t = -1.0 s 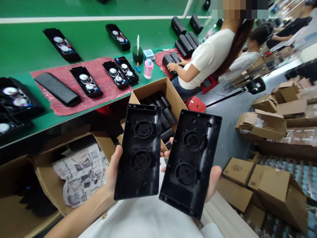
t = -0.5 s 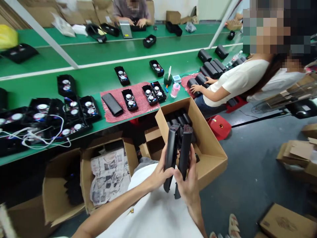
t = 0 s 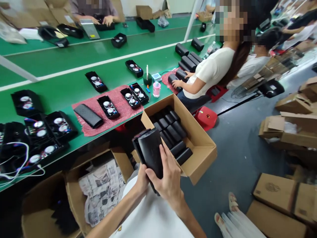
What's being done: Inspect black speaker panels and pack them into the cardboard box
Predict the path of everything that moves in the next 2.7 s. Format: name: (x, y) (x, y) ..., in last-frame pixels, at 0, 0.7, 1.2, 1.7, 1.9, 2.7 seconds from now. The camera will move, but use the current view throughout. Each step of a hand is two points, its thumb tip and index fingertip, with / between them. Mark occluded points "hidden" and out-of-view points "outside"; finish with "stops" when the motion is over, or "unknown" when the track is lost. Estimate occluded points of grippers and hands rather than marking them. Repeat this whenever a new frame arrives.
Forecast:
black speaker panel: (140, 151) (153, 144) hidden hidden hidden hidden
black speaker panel: (154, 157) (164, 154) (194, 145) (194, 145) (194, 148) (194, 149)
left hand: (144, 163)/(156, 160) (155, 152)/(165, 157) (177, 148)/(174, 145) (169, 171)/(167, 174) (169, 173)/(168, 176) (170, 176)/(169, 180)
right hand: (147, 168)/(161, 144) (170, 166)/(171, 150) (194, 150)/(197, 144) (194, 147)/(195, 146) (193, 147)/(195, 147) (190, 147)/(192, 147)

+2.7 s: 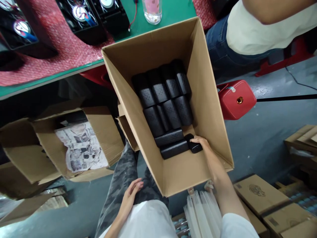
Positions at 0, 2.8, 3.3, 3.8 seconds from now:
black speaker panel: hidden (72, 118) (44, 133) outside
left hand: (139, 183)/(141, 180) (83, 130)/(86, 130) unknown

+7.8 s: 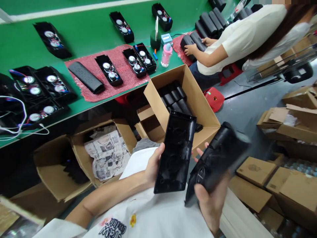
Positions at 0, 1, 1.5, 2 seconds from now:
black speaker panel: (175, 153) (185, 116) hidden hidden
black speaker panel: (217, 162) (192, 134) (205, 125) (196, 123)
left hand: (165, 143)/(189, 149) (192, 136)/(188, 128) (200, 120)/(194, 119) (180, 133)/(178, 136)
right hand: (190, 176)/(214, 149) (186, 144)/(202, 126) (207, 125)/(207, 123) (193, 120)/(194, 121)

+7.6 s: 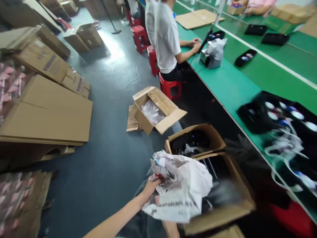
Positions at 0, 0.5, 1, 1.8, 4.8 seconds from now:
printed newspaper sheet: (177, 186) (152, 113) (153, 108) hidden hidden
right hand: (154, 208)/(156, 198) (154, 115)/(153, 113) (152, 120)/(151, 119) (197, 198)/(200, 203) unknown

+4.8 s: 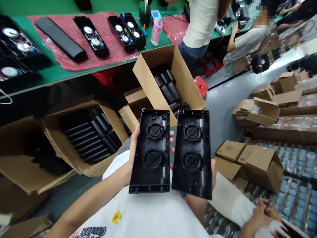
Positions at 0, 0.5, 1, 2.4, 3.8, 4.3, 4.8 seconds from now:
black speaker panel: (152, 151) (139, 125) (163, 107) hidden hidden hidden hidden
black speaker panel: hidden (153, 133) (172, 119) (184, 104) hidden hidden hidden
left hand: (140, 126)/(171, 131) (142, 124)/(149, 125) (169, 109)/(170, 112) (174, 109)/(172, 111) (108, 136)/(106, 137) (118, 137)/(111, 138) (116, 137)/(109, 137)

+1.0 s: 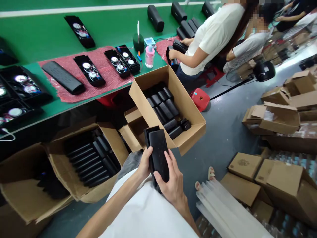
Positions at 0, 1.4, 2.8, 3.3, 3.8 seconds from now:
black speaker panel: (159, 156) (184, 120) hidden hidden hidden
pair of black speaker panels: hidden hidden (108, 157) (115, 156) (113, 157)
left hand: (156, 145)/(160, 142) (169, 133)/(168, 133) (108, 158)/(106, 159) (119, 157)/(112, 158) (117, 157)/(110, 157)
right hand: (158, 170)/(166, 151) (179, 117)/(181, 117) unknown

